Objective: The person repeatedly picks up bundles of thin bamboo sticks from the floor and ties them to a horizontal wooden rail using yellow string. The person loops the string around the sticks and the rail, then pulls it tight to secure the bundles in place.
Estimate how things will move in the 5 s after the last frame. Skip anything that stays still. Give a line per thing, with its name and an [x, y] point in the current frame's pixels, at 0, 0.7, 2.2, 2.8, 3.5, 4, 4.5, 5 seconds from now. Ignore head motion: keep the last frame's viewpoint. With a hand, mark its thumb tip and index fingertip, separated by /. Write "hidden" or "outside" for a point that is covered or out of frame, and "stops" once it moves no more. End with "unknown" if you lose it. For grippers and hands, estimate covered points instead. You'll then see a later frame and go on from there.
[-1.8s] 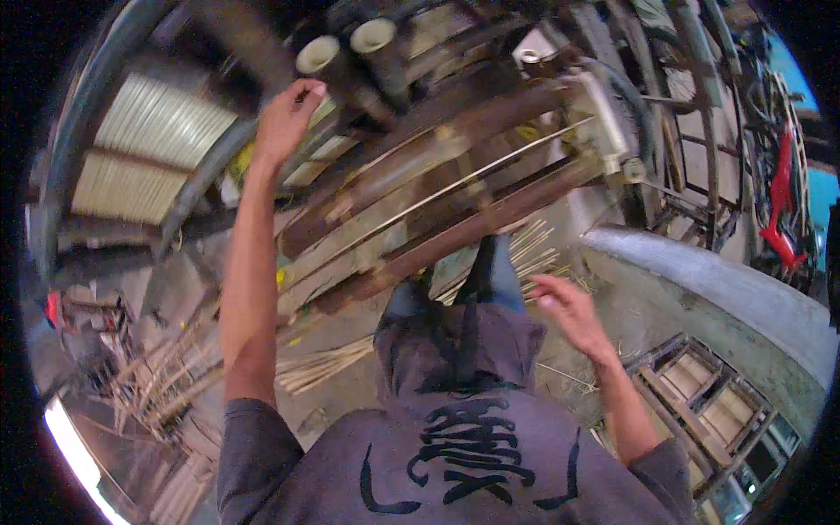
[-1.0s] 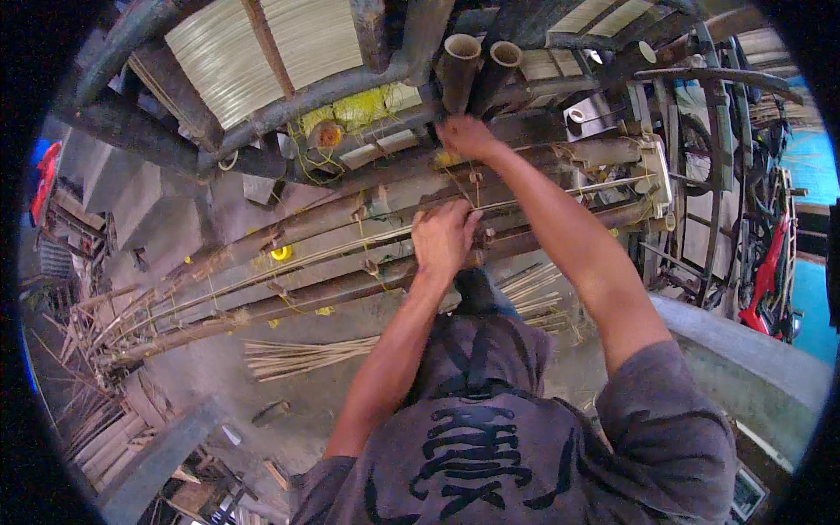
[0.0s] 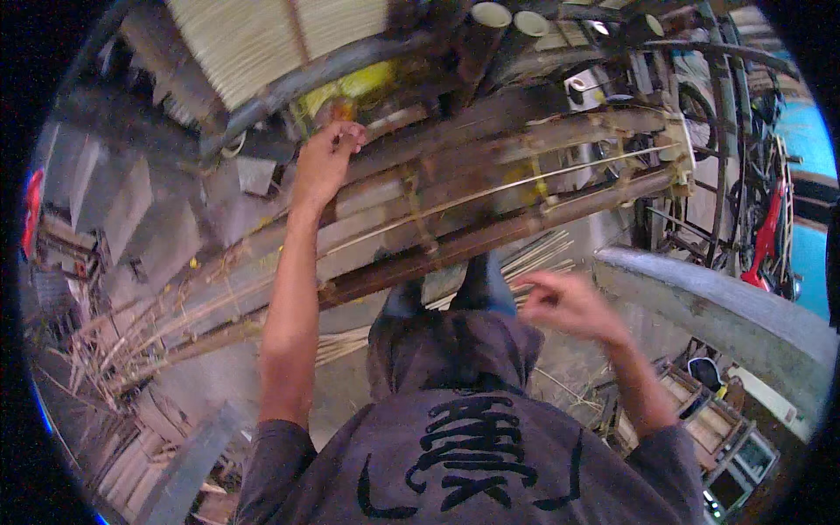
yellow string bundle: hidden hidden hidden hidden [357, 309] [230, 275] [337, 174] [270, 208]
yellow string bundle: hidden hidden hidden hidden hidden [305, 199] [313, 350] [308, 342]
left hand: [362, 132]/[366, 134] [420, 212]/[413, 211] [208, 239]/[219, 235] [297, 283]/[305, 279] [288, 263]/[291, 252] [322, 258]/[321, 252] [294, 182]/[301, 200] [206, 227]/[224, 225]
right hand: [523, 295]/[517, 280] [378, 120]/[389, 123] [459, 270]/[469, 262] [426, 217]/[417, 207] [338, 332]/[339, 326] [280, 181]/[296, 171] [316, 345]/[318, 338] [312, 341]/[307, 331]

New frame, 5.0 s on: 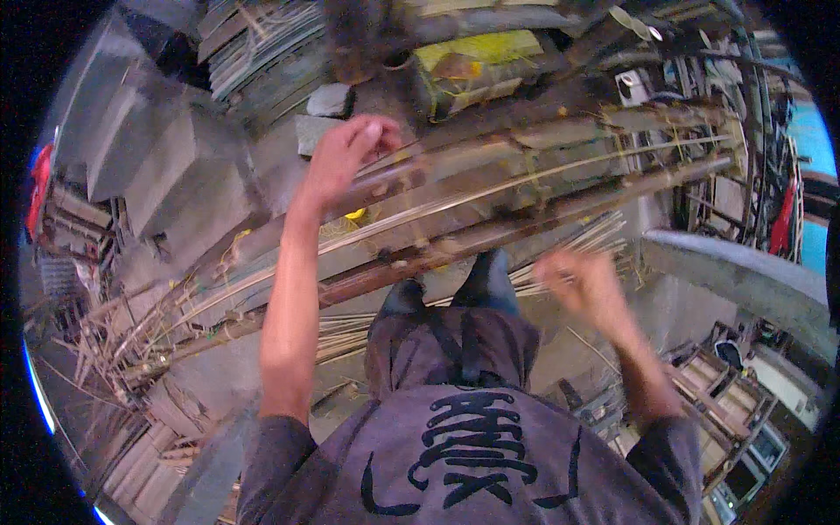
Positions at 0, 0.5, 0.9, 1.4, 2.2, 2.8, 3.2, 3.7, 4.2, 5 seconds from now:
yellow string bundle: [511, 112] [442, 131] [442, 131] hidden hidden hidden hidden hidden hidden hidden
yellow string bundle: [507, 274] [519, 257] [530, 241] hidden hidden hidden hidden hidden hidden hidden
yellow string bundle: hidden [270, 191] [332, 177] [332, 177] [332, 177] [332, 177] hidden hidden hidden hidden
yellow string bundle: hidden hidden [420, 316] [456, 303] [379, 313] [379, 313] hidden hidden hidden hidden
yellow string bundle: hidden hidden hidden hidden hidden [289, 204] [289, 204] [291, 153] [289, 204] [259, 271]
left hand: [381, 128]/[392, 137] [404, 221]/[402, 216] [398, 224]/[391, 225] [384, 135]/[390, 151] [253, 200]/[260, 196] [309, 257]/[308, 255] stops
right hand: [531, 266]/[524, 254] [315, 199]/[319, 187] [367, 201]/[380, 218] [421, 273]/[412, 259] [338, 327]/[338, 318] [274, 186]/[275, 162] [256, 224]/[247, 216] [288, 197]/[298, 204] [296, 199]/[318, 200] [274, 276]/[285, 281]

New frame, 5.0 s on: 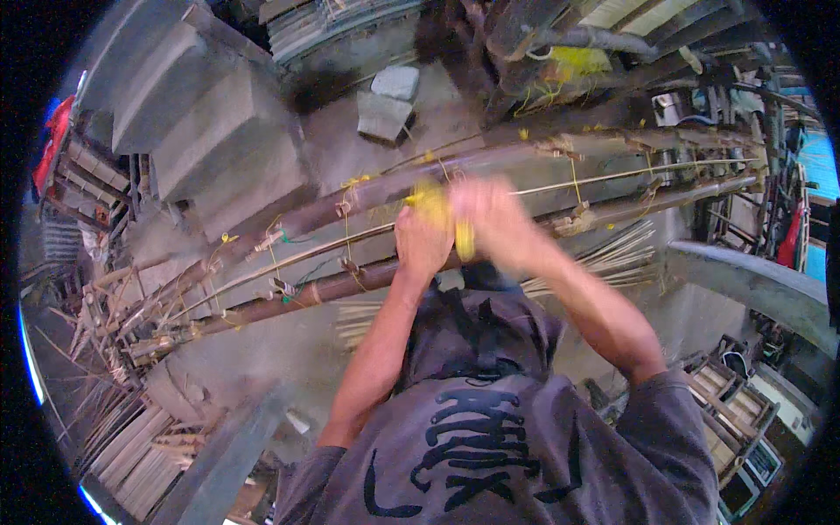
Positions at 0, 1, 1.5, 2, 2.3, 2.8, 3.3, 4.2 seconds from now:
yellow string bundle: [430, 203] [375, 297] hidden hidden hidden hidden hidden hidden
yellow string bundle: hidden [332, 320] [363, 137] [303, 143] [350, 171] hidden hidden hidden
yellow string bundle: [357, 181] [357, 181] [347, 265] [342, 346] [365, 299] stops
yellow string bundle: hidden hidden hidden hidden hidden [187, 242] [256, 193] hidden
left hand: [461, 207]/[455, 202] [345, 229]/[349, 218] [369, 235]/[363, 233] [366, 144]/[362, 162] [298, 147]/[302, 155] [281, 254]/[289, 252] [274, 262]/[284, 260] [201, 259]/[207, 249]
right hand: [460, 210]/[461, 219] [365, 315]/[364, 312] [370, 129]/[372, 138] [340, 326]/[350, 326] [334, 352]/[329, 327] [212, 249]/[218, 239] [282, 329]/[294, 329] [237, 338]/[240, 325]

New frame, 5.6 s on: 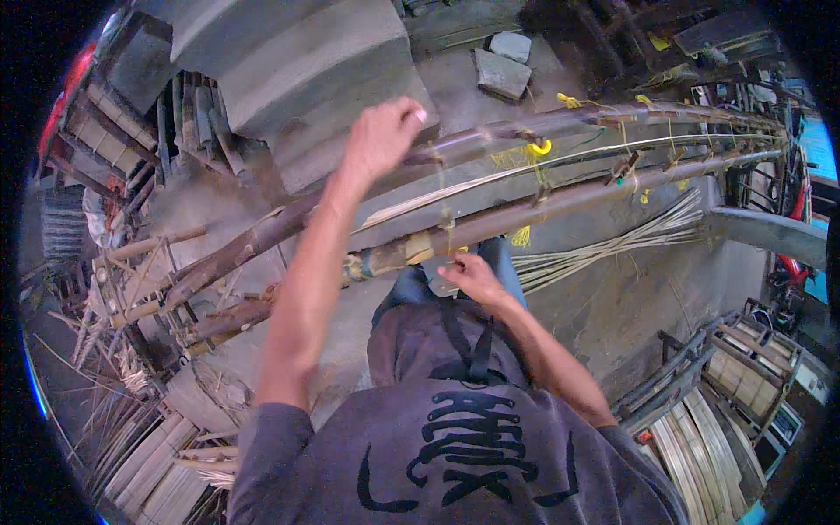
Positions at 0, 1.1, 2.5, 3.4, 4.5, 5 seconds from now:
long thin bamboo strip: hidden hidden hidden hidden [645, 289] [702, 208]
yellow string bundle: [459, 252] [403, 103] hidden hidden hidden hidden
left hand: [425, 118]/[419, 116] [419, 107]/[419, 125] [306, 184]/[318, 193] [606, 172]/[606, 158] [599, 276]/[602, 255] [659, 229]/[650, 228]
right hand: [455, 273]/[452, 258] [425, 299]/[426, 291] [337, 330]/[350, 330] [587, 328]/[584, 327] [627, 300]/[623, 301] [643, 279]/[655, 279]

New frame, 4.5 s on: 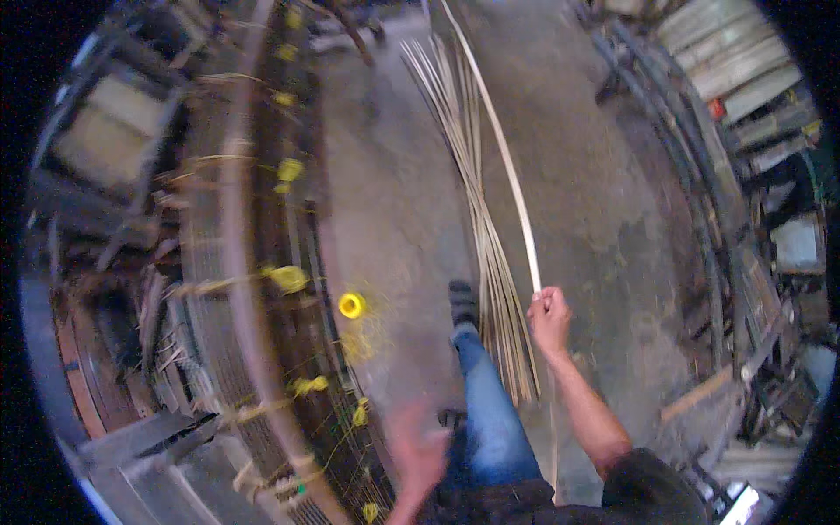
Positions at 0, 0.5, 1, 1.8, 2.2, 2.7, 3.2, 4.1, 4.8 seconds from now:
long thin bamboo strip: [528, 236] [275, 362] hidden hidden outside [176, 11] [233, 31] [240, 42] [234, 20]
left hand: [451, 440]/[427, 416] [326, 510]/[336, 491] outside [193, 117]/[199, 110] outside unknown
right hand: [536, 290]/[538, 293] [449, 432]/[456, 398] [557, 407]/[559, 404] [394, 45]/[398, 54] [395, 13]/[400, 18] unknown

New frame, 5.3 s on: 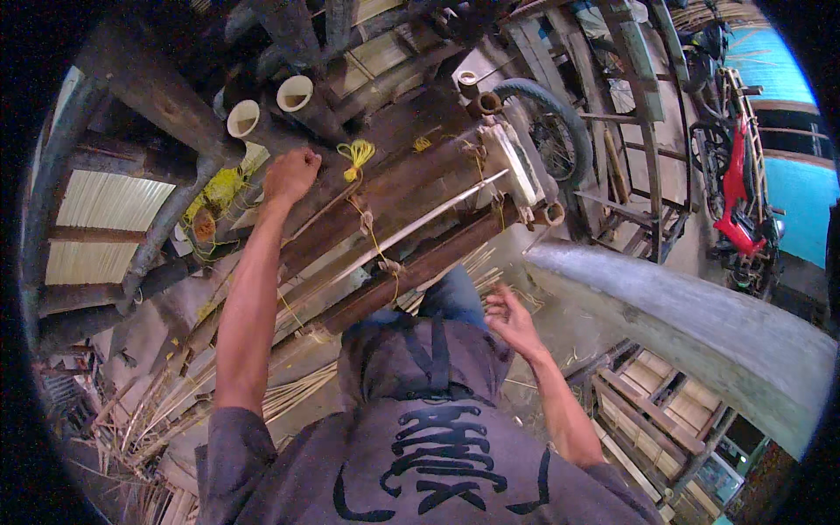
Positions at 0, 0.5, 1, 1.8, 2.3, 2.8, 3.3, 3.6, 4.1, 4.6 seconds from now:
long thin bamboo strip: [322, 285] [304, 292] [282, 295] [282, 295] [246, 316] [221, 353] [221, 353] [193, 382] [190, 390] [190, 390]
yellow string bundle: hidden hidden hidden [339, 332] [252, 259] [295, 226] [248, 257] [222, 277] [222, 277] hidden
yellow string bundle: hidden [426, 247] [462, 123] hidden hidden hidden hidden hidden hidden hidden
yellow string bundle: [423, 143] [429, 239] [435, 326] hidden hidden hidden hidden hidden hidden hidden
yellow string bundle: hidden hidden hidden hidden hidden hidden [277, 375] [156, 375] [206, 304] [228, 260]
yellow string bundle: hidden hidden hidden hidden hidden hidden hidden hidden [270, 418] [237, 400]
left hand: [320, 158]/[315, 158] [473, 196]/[464, 188] [474, 178]/[467, 181] [251, 248]/[251, 238] [300, 298]/[300, 294] [258, 219]/[269, 235] [203, 306]/[205, 291] [233, 346]/[229, 336] [226, 343]/[230, 341] [211, 266]/[220, 268]
right hand: [485, 307]/[489, 282] [442, 201]/[431, 181] [474, 280]/[461, 269] [339, 356]/[335, 345] [250, 214]/[259, 216] [327, 373]/[332, 367] [279, 387]/[278, 375] [174, 370]/[168, 356] [263, 401]/[272, 396] [253, 338]/[232, 331]

